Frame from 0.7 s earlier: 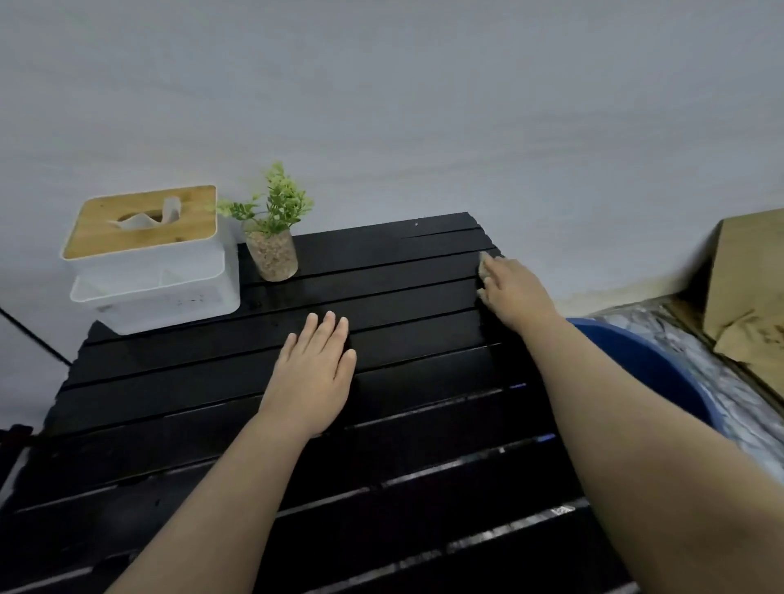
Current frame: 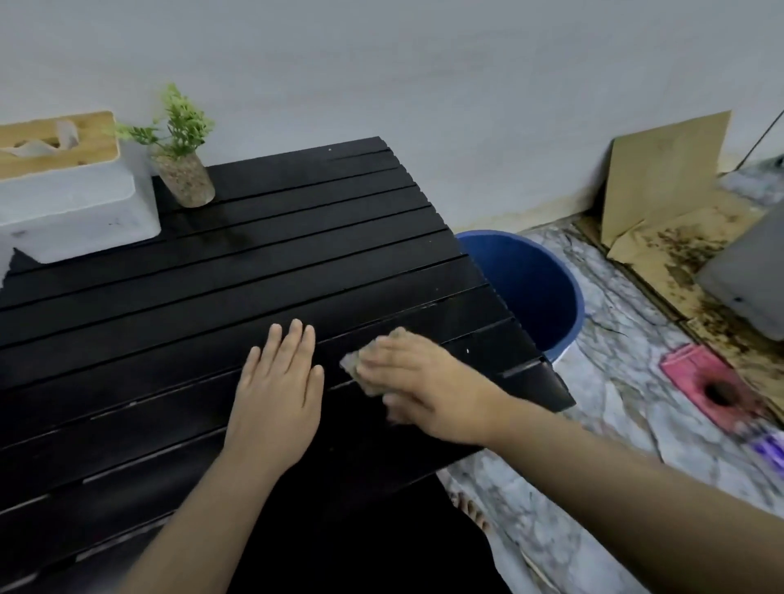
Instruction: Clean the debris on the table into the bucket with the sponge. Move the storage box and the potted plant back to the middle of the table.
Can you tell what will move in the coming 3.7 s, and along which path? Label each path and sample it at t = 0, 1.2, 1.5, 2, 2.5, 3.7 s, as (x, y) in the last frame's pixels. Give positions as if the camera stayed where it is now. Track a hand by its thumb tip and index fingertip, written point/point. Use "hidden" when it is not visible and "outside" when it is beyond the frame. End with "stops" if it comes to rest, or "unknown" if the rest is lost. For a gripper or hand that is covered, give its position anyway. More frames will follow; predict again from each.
small gray sponge: (361, 370) (473, 332) hidden hidden hidden hidden
small potted green plant: (180, 157) (180, 157) (180, 157) (221, 148) (351, 123) (329, 101)
white storage box with wooden lid: (71, 190) (71, 190) (71, 190) (71, 190) (71, 190) (251, 147)
left hand: (315, 364)/(306, 322) (109, 185)/(90, 153) (97, 173)/(81, 145) (102, 179)/(82, 146) (106, 181)/(86, 154) (188, 118)/(188, 110)
right hand: (383, 394)/(365, 362) (240, 238)/(244, 210) (181, 187)/(217, 154) (191, 158)/(220, 145) (324, 130)/(353, 119) (286, 93)/(270, 113)

